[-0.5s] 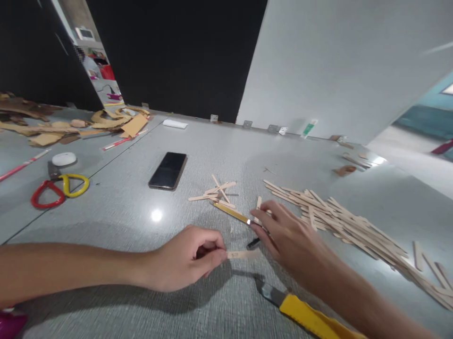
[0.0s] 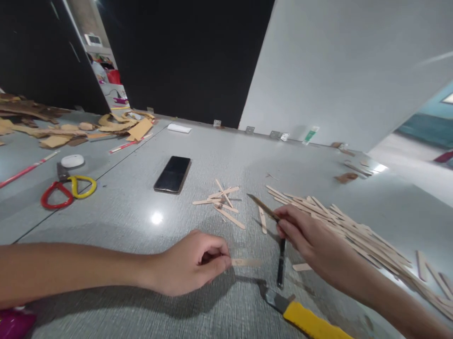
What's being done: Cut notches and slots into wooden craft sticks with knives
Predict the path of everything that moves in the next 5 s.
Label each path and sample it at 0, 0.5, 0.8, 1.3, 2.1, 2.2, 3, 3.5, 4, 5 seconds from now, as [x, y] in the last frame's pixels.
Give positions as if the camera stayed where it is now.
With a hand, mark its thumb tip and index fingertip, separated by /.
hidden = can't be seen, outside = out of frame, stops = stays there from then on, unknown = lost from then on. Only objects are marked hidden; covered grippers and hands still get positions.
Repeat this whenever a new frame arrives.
wooden craft stick: [244, 262] [246, 261] [245, 261] [245, 261] [232, 302] [234, 304] [231, 302] stops
large yellow utility knife: [310, 320] [310, 320] [310, 320] [310, 320] [310, 320] [353, 317] [330, 283] stops
slim gold craft knife: [270, 212] [284, 236] [282, 237] [283, 234] [305, 284] [312, 300] [276, 327] [274, 329] [272, 332] [267, 334]
left hand: [232, 262]/[221, 274] [233, 260]/[223, 274] [232, 261]/[222, 273] [234, 261]/[222, 274] [222, 291]/[212, 296] [223, 293]/[210, 295] [224, 290]/[210, 295] [223, 290]/[208, 293] stops
right hand: [281, 219]/[274, 222] [285, 244]/[275, 241] [280, 245]/[272, 249] [284, 243]/[275, 248] unknown

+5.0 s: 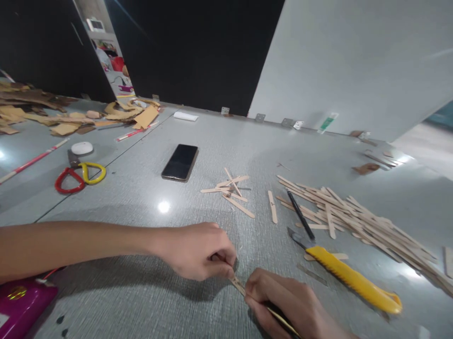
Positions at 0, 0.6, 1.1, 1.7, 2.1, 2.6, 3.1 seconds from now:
wooden craft stick: [239, 286] [246, 268] [246, 267] [244, 266] [244, 266] [247, 264] [248, 265]
slim gold craft knife: [281, 320] [291, 314] [291, 310] [301, 307] [297, 314] [302, 316] [299, 312]
left hand: [230, 277]/[218, 280] [232, 272]/[219, 271] [227, 272]/[215, 271] [228, 270]/[215, 272] [230, 270]/[218, 277] [234, 274]/[218, 271] [237, 272]/[218, 271]
right hand: [250, 297]/[255, 319] [259, 283]/[265, 308] [253, 273]/[258, 300] [246, 261]/[253, 294] [243, 267]/[251, 295] [254, 264]/[261, 296] [247, 262]/[253, 293]

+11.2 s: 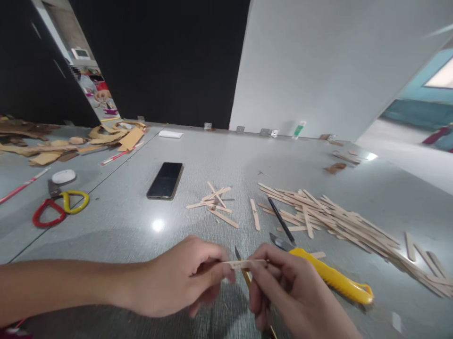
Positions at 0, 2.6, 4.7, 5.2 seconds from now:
wooden craft stick: [244, 264] [231, 296] [228, 294] [227, 293]
slim gold craft knife: [249, 281] [286, 309] hidden [268, 324]
left hand: [234, 259]/[225, 283] [219, 288]/[205, 303] [218, 288]/[204, 302] [218, 286]/[201, 300]
right hand: [247, 249]/[247, 273] [240, 293]/[245, 316] unknown

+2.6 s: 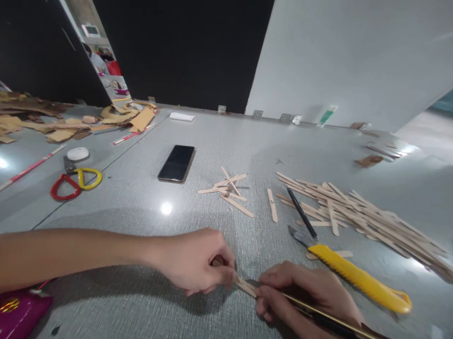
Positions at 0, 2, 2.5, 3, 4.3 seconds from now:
slim gold craft knife: [311, 310] hidden [290, 323] [311, 317] [310, 325]

